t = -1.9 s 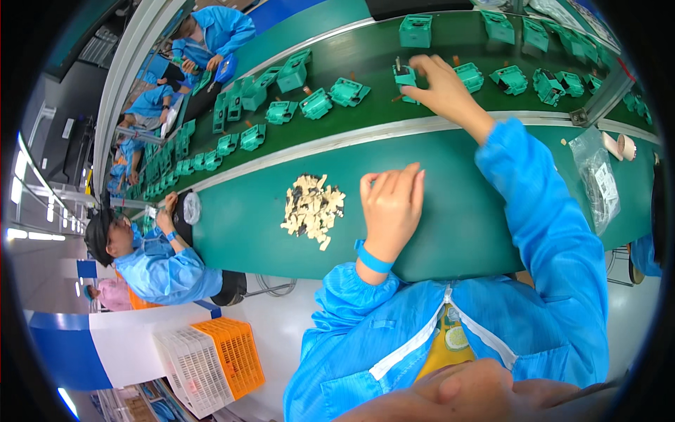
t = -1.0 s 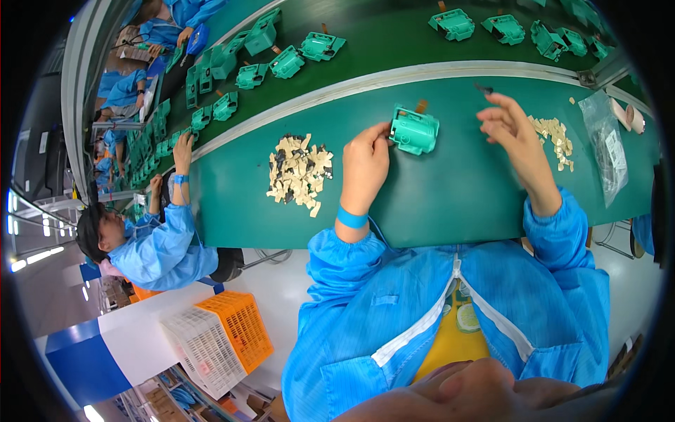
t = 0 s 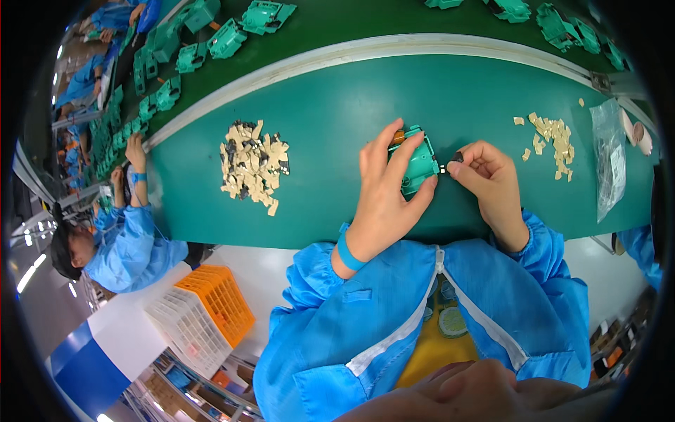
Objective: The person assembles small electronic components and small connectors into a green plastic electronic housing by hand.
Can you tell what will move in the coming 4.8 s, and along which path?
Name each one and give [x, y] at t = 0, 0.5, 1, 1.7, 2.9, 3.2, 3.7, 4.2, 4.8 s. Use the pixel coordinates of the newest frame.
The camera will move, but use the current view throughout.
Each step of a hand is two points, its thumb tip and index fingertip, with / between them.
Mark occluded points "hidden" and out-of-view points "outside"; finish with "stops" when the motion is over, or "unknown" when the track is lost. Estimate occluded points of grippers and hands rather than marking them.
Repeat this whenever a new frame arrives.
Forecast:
green plastic housing: [418, 160] [415, 159] [413, 157] [415, 158] [416, 173] [406, 188] [397, 194] [400, 193] [293, 7]
small black flex connector: [451, 162] [450, 166] [446, 164] [443, 167] [431, 182] [413, 202] [405, 206] [405, 202] hidden
left hand: [427, 182]/[423, 138] [421, 176]/[422, 139] [420, 176]/[420, 139] [421, 177]/[418, 141] [426, 201]/[412, 151] [404, 217]/[395, 170] [397, 219]/[386, 174] [396, 216]/[390, 173] [322, 14]/outside
right hand: [451, 167]/[462, 168] [448, 170]/[459, 172] [442, 171]/[455, 173] [444, 170]/[453, 173] [439, 180]/[442, 182] [427, 205]/[431, 207] [418, 211]/[426, 209] [416, 198]/[435, 185] [461, 143]/[458, 141]

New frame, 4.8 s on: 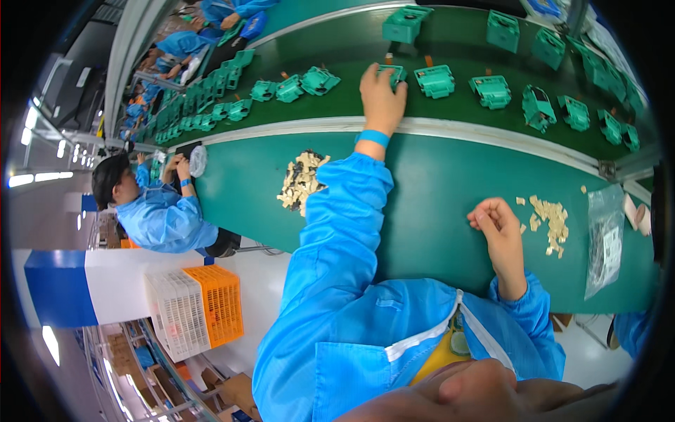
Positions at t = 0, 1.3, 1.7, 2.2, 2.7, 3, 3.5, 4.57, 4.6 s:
small black flex connector: hidden [439, 187] [477, 207] [496, 225] [548, 224] [539, 218] [523, 221] [524, 195] [525, 195]
left hand: [408, 87]/[395, 69] [432, 176]/[431, 167] [471, 200]/[469, 191] [488, 226]/[493, 224] [536, 208]/[537, 203] [526, 224]/[531, 218] [514, 225]/[517, 221] [517, 201]/[523, 198] [516, 202]/[523, 199]
right hand: [480, 212]/[478, 210] [460, 208]/[462, 201] [481, 214]/[478, 210] [502, 229]/[500, 226] [555, 234]/[553, 225] [547, 227]/[549, 222] [529, 231]/[532, 225] [568, 214]/[569, 217] [568, 213]/[569, 218]

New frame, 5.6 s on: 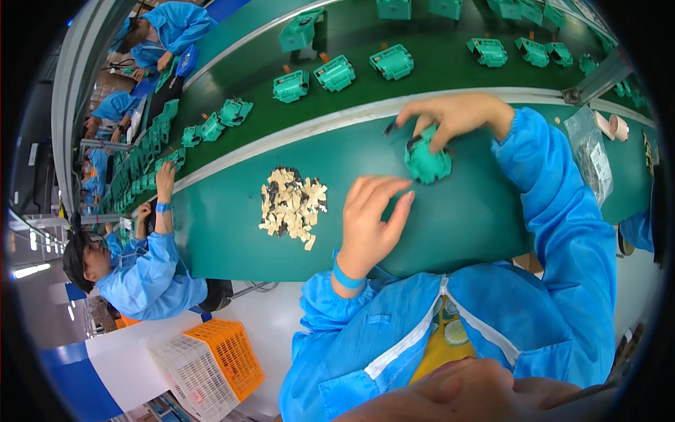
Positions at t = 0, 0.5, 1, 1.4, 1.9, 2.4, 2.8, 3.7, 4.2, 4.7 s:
green plastic housing: [427, 158] [431, 198] [431, 201] [432, 202] [429, 201] [429, 201] [428, 201] [429, 200] [435, 205] [429, 215]
small black flex connector: [389, 128] [458, 183] [457, 204] [458, 211] [454, 211] [453, 212] [451, 213] [447, 213] [438, 226] [427, 231]
left hand: [409, 197]/[407, 184] [435, 216]/[431, 181] [436, 220]/[430, 183] [436, 222]/[433, 187] [436, 222]/[431, 188] [433, 221]/[429, 187] [433, 222]/[430, 187] [434, 221]/[426, 188] [429, 238]/[417, 195] [417, 242]/[411, 203]
right hand: [431, 140]/[403, 113] [465, 178]/[470, 180] [456, 205]/[465, 202] [454, 213]/[464, 209] [451, 215]/[461, 211] unknown

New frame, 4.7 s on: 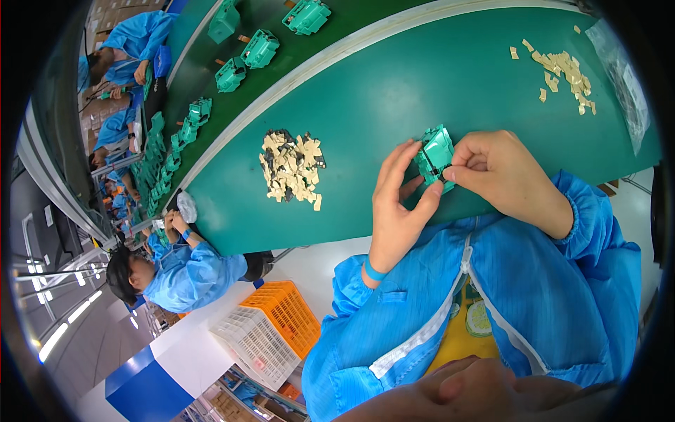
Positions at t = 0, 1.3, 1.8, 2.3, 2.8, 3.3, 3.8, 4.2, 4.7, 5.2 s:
green plastic housing: [436, 158] [436, 157] [345, 3] [320, 3] stops
small black flex connector: hidden hidden hidden hidden hidden hidden [319, 116] [500, 58] [554, 65] [567, 80]
left hand: [433, 187]/[417, 142] [436, 181]/[418, 136] [413, 134]/[387, 106] [318, 144]/[309, 148] [296, 158]/[299, 154] [296, 158]/[299, 154] [316, 127]/[311, 118] [479, 62]/[465, 49] [554, 63]/[550, 55] [560, 83]/[565, 79]
right hand: [450, 172]/[460, 176] [448, 162]/[455, 137] outside [425, 97]/[418, 84] [414, 146]/[411, 142] [321, 152]/[310, 146] [340, 118]/[333, 114] [503, 55]/[496, 59] [561, 78]/[553, 72] [572, 88]/[566, 78]

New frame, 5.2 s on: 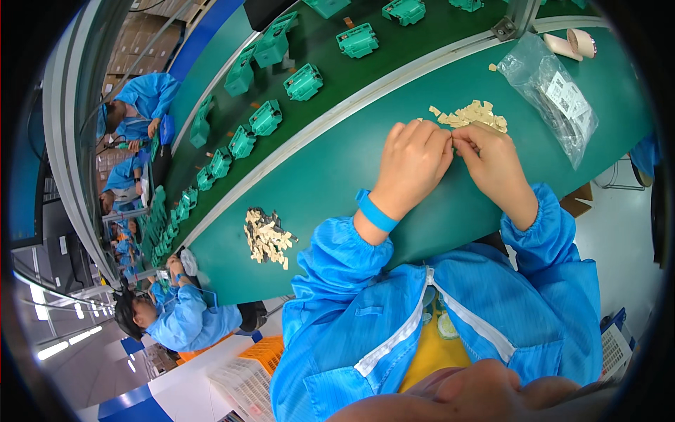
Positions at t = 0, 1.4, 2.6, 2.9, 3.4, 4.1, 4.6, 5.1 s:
green plastic housing: [466, 3] [466, 3] [466, 3] [466, 3] [466, 3] outside [372, 177] [374, 190]
small black flex connector: [452, 137] [445, 136] [452, 128] [454, 126] [424, 5] outside [339, 145] [418, 181]
left hand: [445, 144]/[446, 139] [443, 144]/[442, 138] [440, 128]/[443, 105] [439, 134]/[442, 105] [483, 171]/[486, 157] [390, 187]/[388, 181] [371, 190]/[366, 179] [405, 210]/[386, 177]
right hand: [460, 143]/[455, 135] [458, 142]/[457, 138] [489, 93]/[491, 90] [451, 119]/[461, 133] [424, 29]/[431, 11] [460, 2]/outside [386, 159]/[351, 133] [422, 181]/[429, 180]

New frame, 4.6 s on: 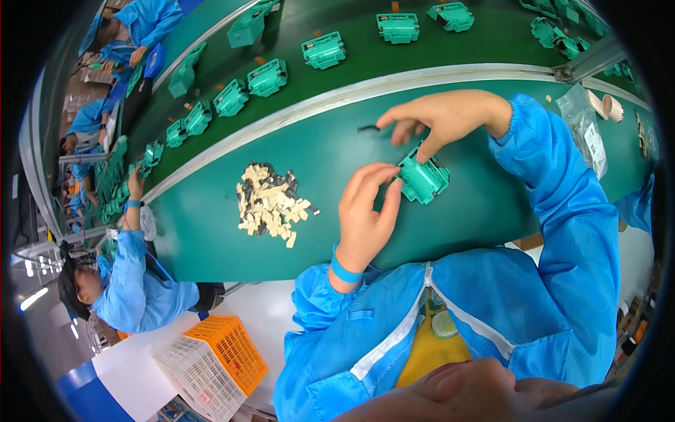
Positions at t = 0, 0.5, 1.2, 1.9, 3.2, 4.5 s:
green plastic housing: [423, 176] [416, 185] [419, 183] [417, 186] [410, 187] [411, 188]
small black flex connector: [368, 128] [444, 187] [447, 192] [443, 193] [435, 194] [437, 195]
left hand: [399, 187]/[398, 174] [422, 215]/[415, 176] [424, 201]/[423, 171] [423, 201]/[423, 171] [418, 202]/[416, 173] [420, 205]/[417, 174]
right hand: [421, 157]/[383, 119] [449, 189]/[457, 190] [446, 195]/[454, 190] [438, 196]/[449, 192] [434, 199]/[441, 196] [434, 202]/[444, 197]

